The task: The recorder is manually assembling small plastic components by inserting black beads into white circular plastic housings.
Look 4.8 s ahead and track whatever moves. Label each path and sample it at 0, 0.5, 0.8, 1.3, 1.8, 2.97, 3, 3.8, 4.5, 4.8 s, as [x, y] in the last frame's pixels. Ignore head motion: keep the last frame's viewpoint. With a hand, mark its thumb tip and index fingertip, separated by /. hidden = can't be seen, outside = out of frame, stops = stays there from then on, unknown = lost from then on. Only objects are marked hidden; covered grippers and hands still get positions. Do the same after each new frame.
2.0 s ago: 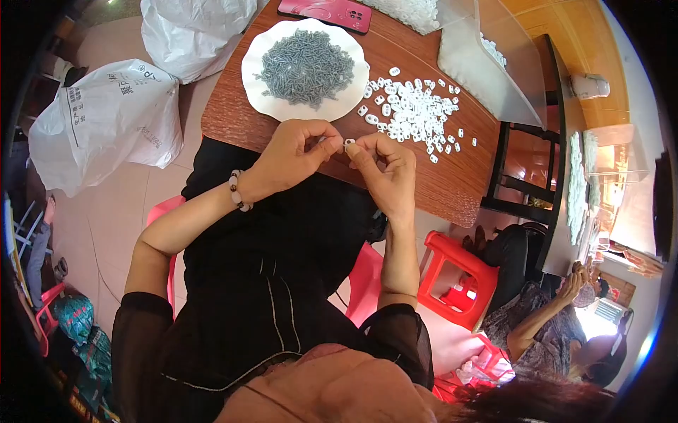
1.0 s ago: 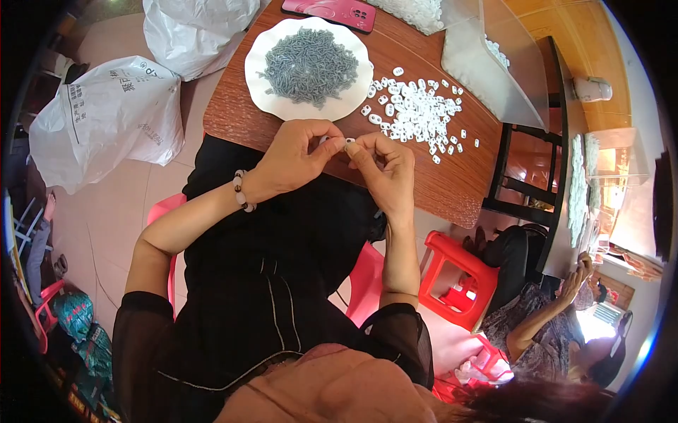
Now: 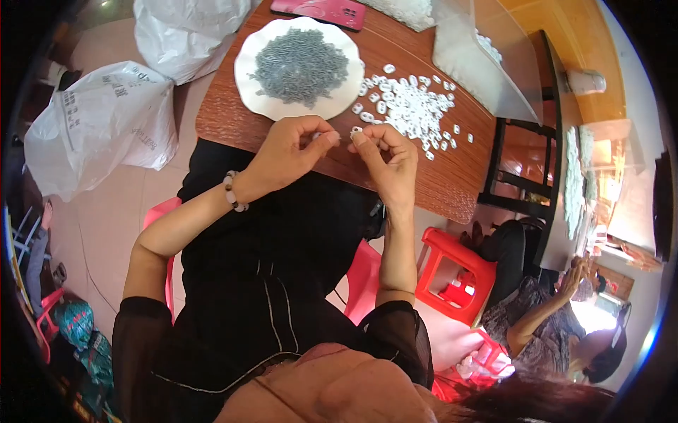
white oval plastic housing: [356, 131] [395, 125] [451, 145] stops
right hand: [358, 135]/[357, 138] [400, 126]/[398, 130] [454, 147]/[455, 151] [448, 150]/[451, 151] [411, 156]/[414, 152] [377, 155]/[378, 149] [375, 156]/[377, 150] [295, 206]/[288, 199] [306, 202]/[300, 195] [330, 194]/[328, 185]

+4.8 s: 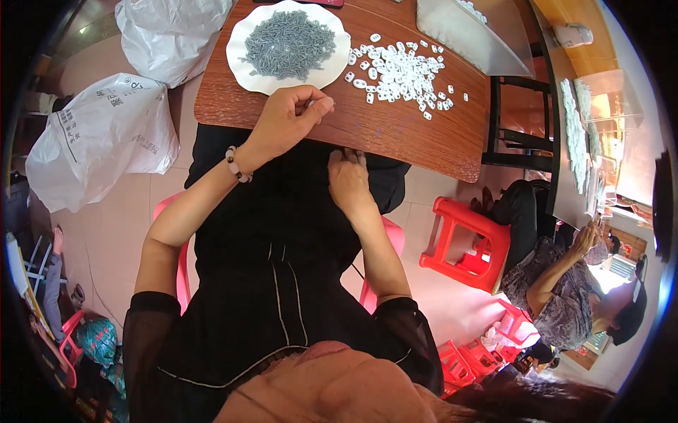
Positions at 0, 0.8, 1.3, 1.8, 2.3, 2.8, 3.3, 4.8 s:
left hand: [331, 104]/[329, 110] [333, 109]/[331, 113] [334, 113]/[332, 116] [332, 109]/[329, 114] [328, 117]/[324, 120] [323, 115]/[320, 120] [327, 128]/[324, 132] [349, 118]/[346, 121]
right hand: [336, 167]/[333, 159] [317, 216]/[316, 217] [318, 208]/[317, 206] [318, 201]/[319, 200] [321, 193]/[320, 192] [315, 175]/[315, 173] [338, 159]/[336, 161] [375, 135]/[366, 123]

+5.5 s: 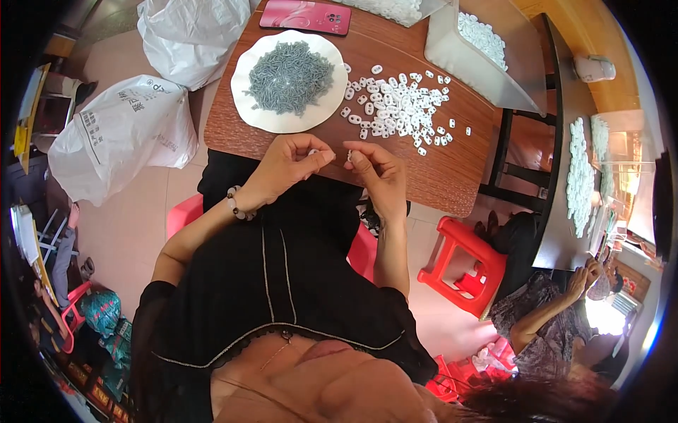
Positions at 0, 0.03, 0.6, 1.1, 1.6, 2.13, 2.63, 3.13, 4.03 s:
white oval plastic housing: [350, 157] [349, 156] [340, 156] [341, 163] [337, 162] [342, 157] stops
right hand: [352, 157]/[348, 145] [351, 156]/[348, 144] [345, 159]/[341, 151] [347, 164]/[344, 166] [341, 165]/[342, 168] [345, 158]/[344, 163] [346, 157]/[346, 162] unknown

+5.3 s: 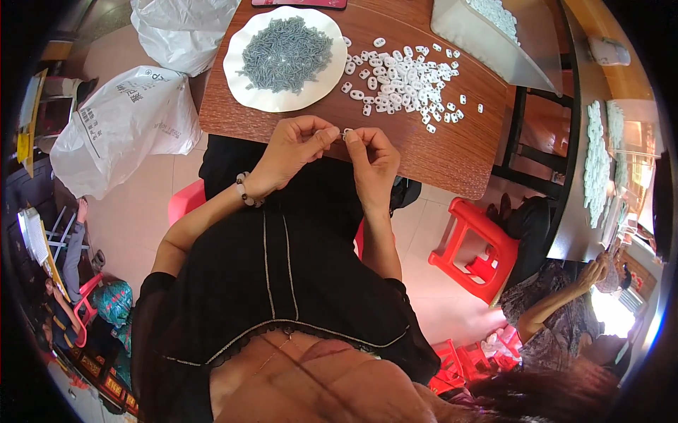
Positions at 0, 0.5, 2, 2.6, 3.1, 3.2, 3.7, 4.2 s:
left hand: [335, 131]/[338, 136] [328, 126]/[340, 127] [324, 136]/[333, 125] [330, 145]/[340, 137] [322, 135]/[333, 134] stops

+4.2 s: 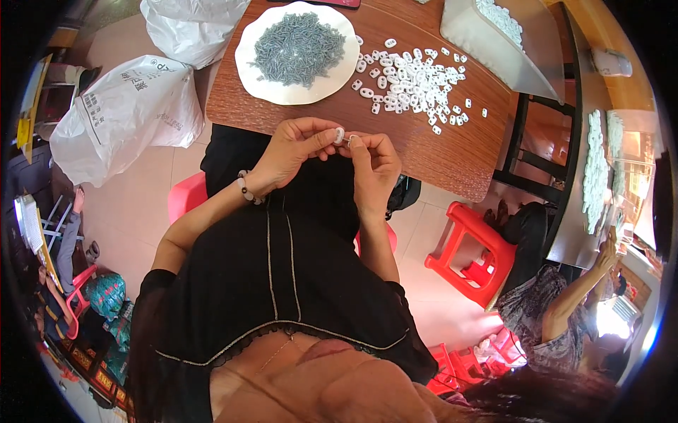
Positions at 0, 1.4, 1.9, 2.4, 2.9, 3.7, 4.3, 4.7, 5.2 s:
white oval plastic shell: [339, 135] [340, 134] [339, 134] [340, 134] [340, 134] [340, 134] [343, 137] [348, 140] [356, 142]
left hand: [332, 134]/[340, 131] [333, 133]/[341, 130] [334, 133]/[340, 131] [334, 132]/[341, 131] [334, 133]/[341, 131] [335, 134]/[341, 131] [337, 136]/[343, 132] [344, 134]/[351, 136] [351, 136]/[355, 140]

